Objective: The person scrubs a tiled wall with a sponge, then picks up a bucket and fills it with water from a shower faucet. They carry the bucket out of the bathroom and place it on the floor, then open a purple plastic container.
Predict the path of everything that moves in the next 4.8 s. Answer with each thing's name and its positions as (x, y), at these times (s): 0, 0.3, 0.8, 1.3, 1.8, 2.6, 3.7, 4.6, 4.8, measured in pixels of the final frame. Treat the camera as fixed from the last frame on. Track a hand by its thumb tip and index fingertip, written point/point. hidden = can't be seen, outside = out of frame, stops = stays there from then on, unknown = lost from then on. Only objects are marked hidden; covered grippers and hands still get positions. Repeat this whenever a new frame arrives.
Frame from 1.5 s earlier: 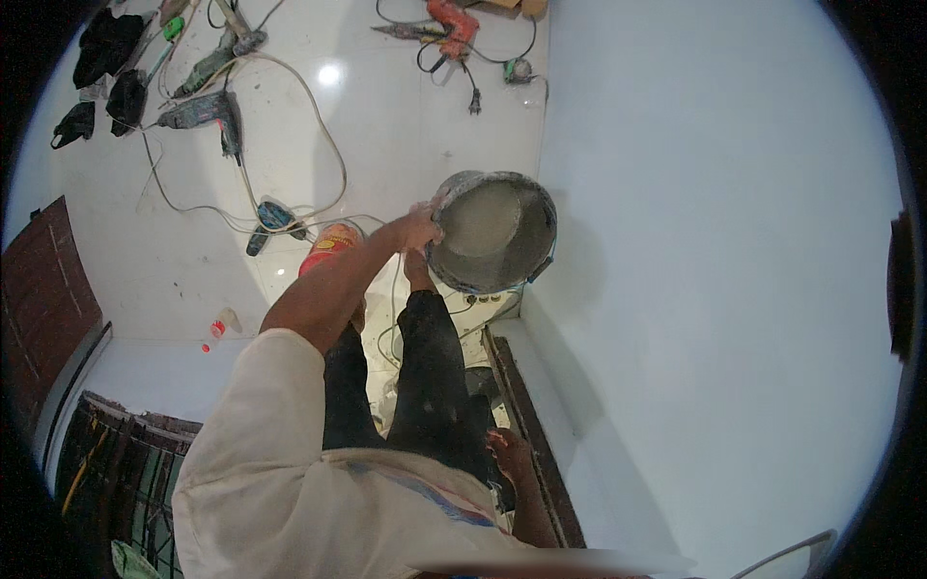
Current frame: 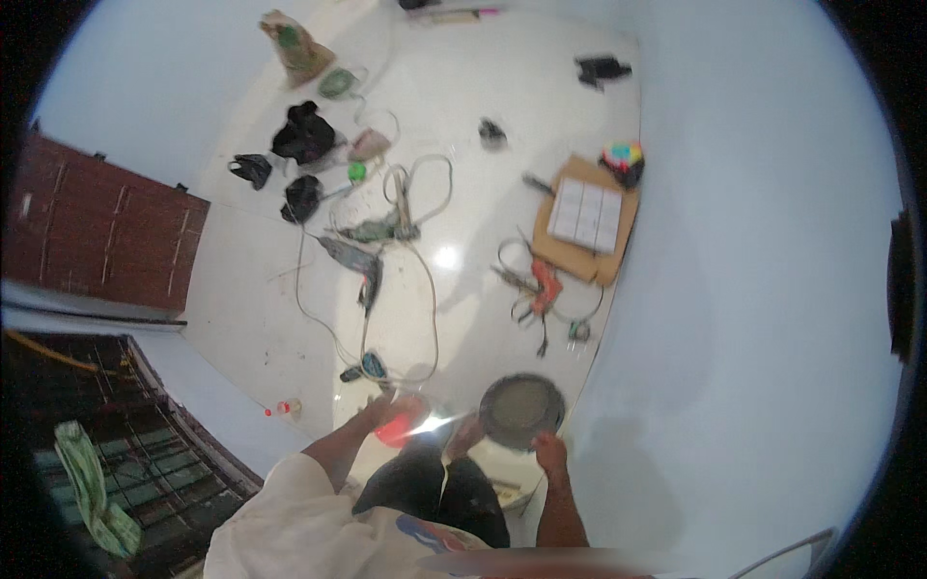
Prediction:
left hand: (410, 407)/(403, 390) (380, 415)/(371, 408) (368, 309)/(364, 319) (367, 220)/(362, 227) (367, 135)/(367, 145) (353, 47)/(352, 57) outside outside outside
right hand: (535, 439)/(538, 438) (576, 456)/(574, 458) (602, 344)/(597, 350) (605, 284)/(604, 289) (599, 91)/(599, 95) (536, 26)/(538, 29) outside outside outside

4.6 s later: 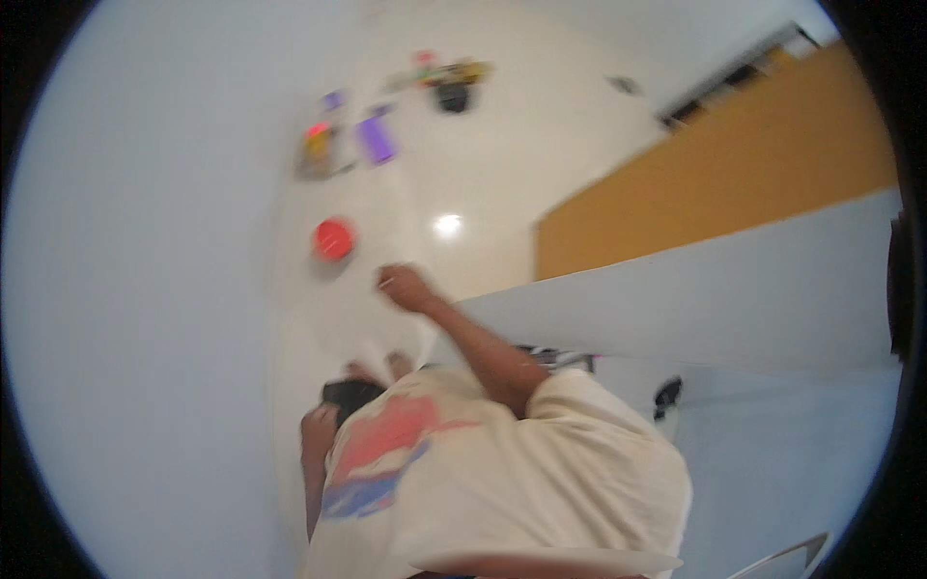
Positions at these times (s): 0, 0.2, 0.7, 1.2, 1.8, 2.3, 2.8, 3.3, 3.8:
purple plastic container lid: (377, 139) (377, 139) (377, 139) (377, 139) (367, 145) (379, 140) (405, 157) (407, 156) (398, 141)
left hand: (334, 414)/(333, 411) (302, 361)/(303, 362) (303, 260)/(304, 262) (323, 200)/(323, 204) (352, 183)/(355, 189) (351, 183)/(352, 189) (367, 154)/(370, 158) (372, 158)/(369, 158) (361, 154)/(357, 157)
right hand: (378, 288)/(380, 285) (381, 251)/(386, 250) (451, 218)/(456, 221) (379, 171)/(386, 172) (369, 175)/(386, 149) (378, 161)/(403, 144) (399, 184)/(426, 171) (401, 186)/(428, 171) (394, 169)/(417, 151)

